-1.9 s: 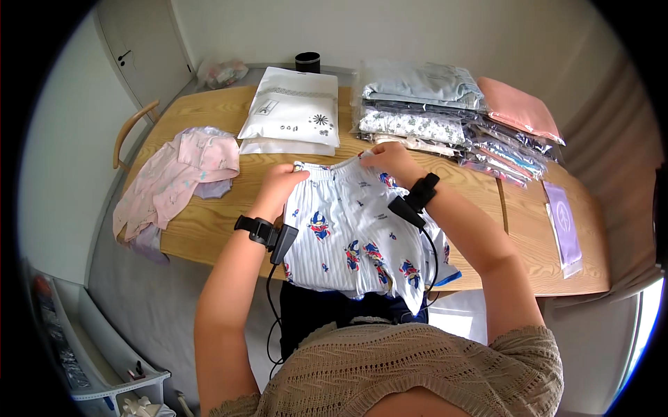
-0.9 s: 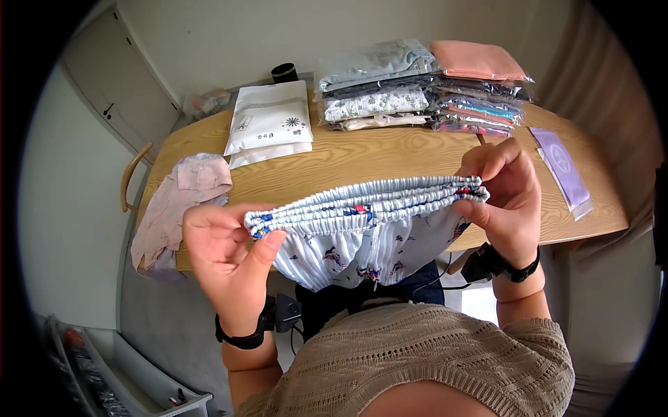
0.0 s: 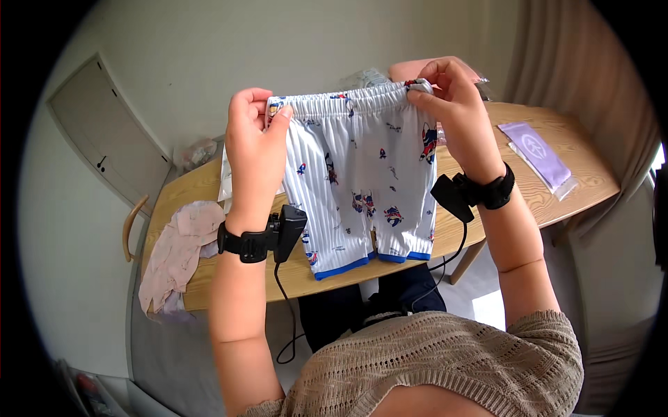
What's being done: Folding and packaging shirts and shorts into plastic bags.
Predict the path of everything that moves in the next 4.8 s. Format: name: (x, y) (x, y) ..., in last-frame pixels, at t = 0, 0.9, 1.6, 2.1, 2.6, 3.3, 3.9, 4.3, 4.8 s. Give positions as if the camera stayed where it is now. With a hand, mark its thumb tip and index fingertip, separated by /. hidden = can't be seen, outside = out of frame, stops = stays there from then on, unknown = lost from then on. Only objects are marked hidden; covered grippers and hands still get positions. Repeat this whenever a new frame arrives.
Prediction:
white cartoon-print shorts with blue trim: (360, 179) (362, 178) (360, 190) (360, 180) (370, 181) (376, 179) (370, 164) (338, 107) (331, 110)
left hand: (286, 110)/(270, 93) (329, 137)/(305, 126) (338, 148)/(337, 125) (338, 151)/(326, 130) (349, 161)/(344, 142) (360, 181)/(370, 152) (368, 113)/(366, 95) (352, 28)/(335, 16) (312, 21)/(306, 10)
right hand: (413, 95)/(420, 80) (382, 134)/(385, 127) (348, 147)/(350, 137) (350, 147)/(361, 123) (359, 141)/(370, 132) (374, 157)/(386, 137) (413, 148)/(420, 120) (370, 203)/(386, 165) (355, 222)/(365, 204)

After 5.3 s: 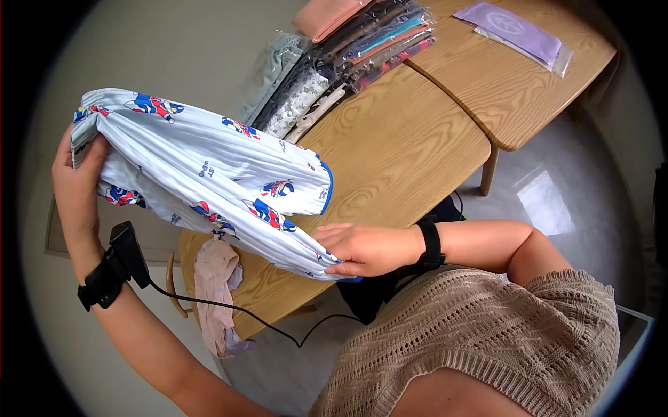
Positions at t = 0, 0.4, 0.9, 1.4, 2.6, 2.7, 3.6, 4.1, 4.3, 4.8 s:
white cartoon-print shorts with blue trim: (209, 177) (195, 172) (203, 219) (362, 200) (388, 182) (351, 185) (378, 184) (386, 178) (381, 181) (384, 177)
left hand: (101, 133)/(98, 117) (78, 165)/(70, 145) (59, 245)/(61, 222) (281, 232)/(287, 231) (341, 161)/(311, 147) (386, 150)/(354, 136) (375, 225)/(345, 201) (371, 222)/(376, 200) (380, 232)/(372, 206) (379, 226)/(367, 201)
right hand: (328, 274)/(326, 267) (335, 210)/(329, 193) (354, 195)/(355, 189) (410, 130)/(415, 116) (417, 154)/(403, 150) (411, 147)/(403, 157) (388, 169)/(400, 135) (408, 158)/(412, 134) (407, 158)/(414, 135) (532, 49)/(534, 46)

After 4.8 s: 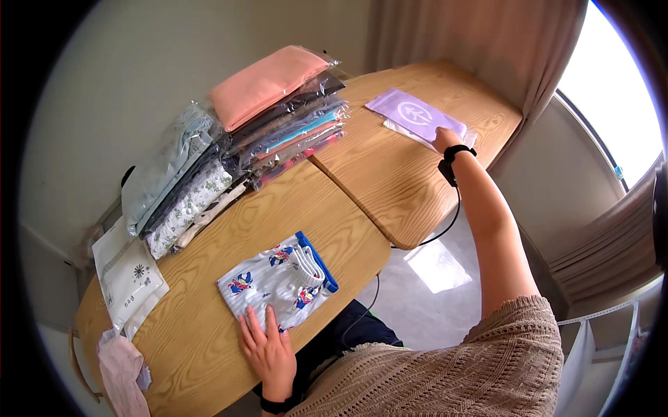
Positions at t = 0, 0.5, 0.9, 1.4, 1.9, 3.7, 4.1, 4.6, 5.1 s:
purple zip plastic bag: (417, 116) (449, 109) (425, 119) (423, 118) (426, 117) (154, 369) (173, 361) stops
right hand: (435, 139)/(437, 135) (474, 139)/(475, 139) (447, 149)/(450, 147) (440, 151)/(445, 150) (447, 142)/(450, 143) (226, 338)/(224, 331) (217, 351)/(215, 352) (227, 345)/(231, 353) (235, 366)/(223, 353)

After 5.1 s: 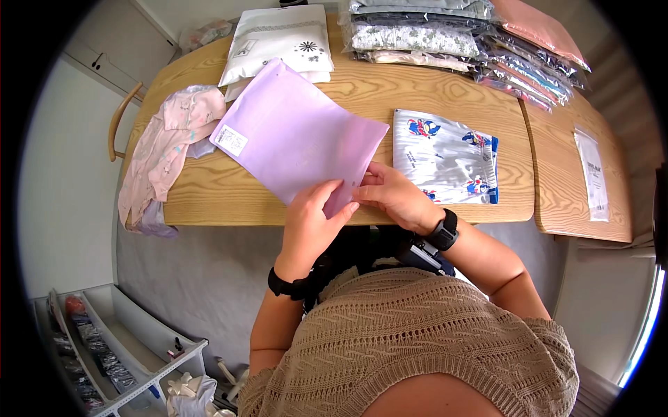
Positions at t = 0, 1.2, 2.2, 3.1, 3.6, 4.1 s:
purple zip plastic bag: (297, 136) (293, 133) (303, 137) (335, 176) (342, 159) (342, 149)
left hand: (354, 204)/(340, 185) (345, 193)/(340, 184) (335, 190)/(351, 150) (386, 232)/(427, 212) (368, 214)/(388, 189) (372, 190)/(393, 166)
right hand: (353, 191)/(343, 172) (351, 183)/(345, 174) (357, 197)/(353, 183) (351, 215)/(341, 206) (384, 229)/(380, 209) (473, 165)/(494, 165)

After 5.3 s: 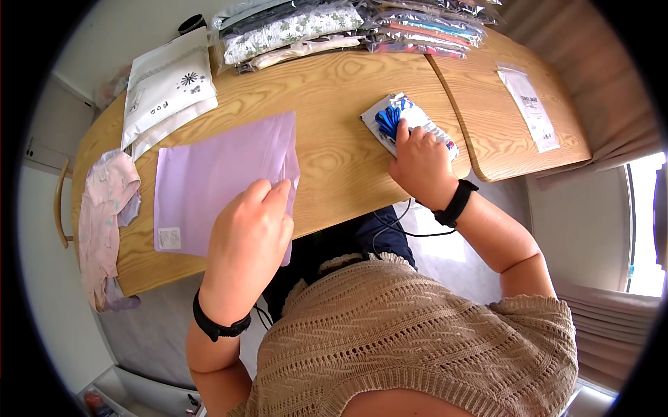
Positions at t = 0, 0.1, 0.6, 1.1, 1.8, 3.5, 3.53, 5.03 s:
white cartoon-print shorts with blue trim: (407, 125) (406, 125) (419, 124) (348, 166) (347, 211) hidden hidden hidden
purple zip plastic bag: (224, 182) (223, 182) (225, 184) (224, 184) (248, 163) (316, 156) (317, 158) (187, 95)
left hand: (273, 214)/(285, 185) (273, 213)/(285, 184) (271, 211)/(284, 181) (280, 202)/(285, 178) (292, 197)/(301, 150) (376, 237)/(412, 202) (377, 238)/(415, 205) (123, 152)/(146, 117)
right hand: (403, 152)/(406, 125) (406, 154)/(404, 121) (435, 126)/(429, 114) (402, 168)/(348, 138) (372, 204)/(330, 168) (298, 163)/(283, 158) (298, 163)/(282, 158) (252, 66)/(249, 66)

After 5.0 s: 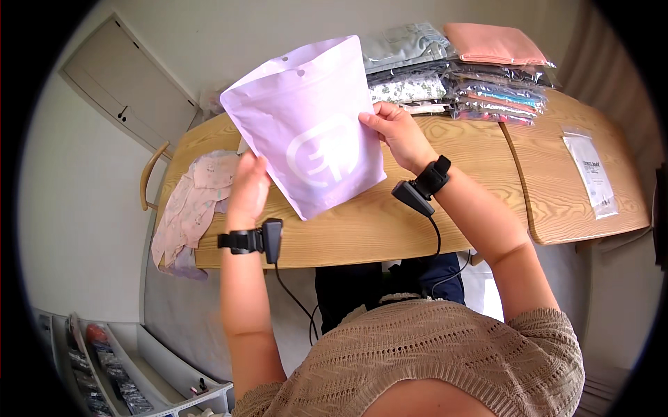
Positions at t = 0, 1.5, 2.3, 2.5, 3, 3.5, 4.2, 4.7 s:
purple zip plastic bag: (310, 127) (362, 148) (371, 147) (367, 147) (377, 146) (390, 143) (407, 149) (416, 149)
left hand: (257, 151)/(273, 133) (329, 174)/(333, 170) (289, 130)/(293, 124) (286, 131)/(286, 128) (315, 128)/(297, 118) (353, 115)/(334, 101) (406, 113)/(391, 92) (417, 113)/(409, 94)
right hand: (361, 118)/(358, 117) (410, 157)/(402, 162) (446, 117)/(436, 112) (446, 115)/(435, 109) (446, 118)/(435, 111) (446, 121)/(434, 117) stops

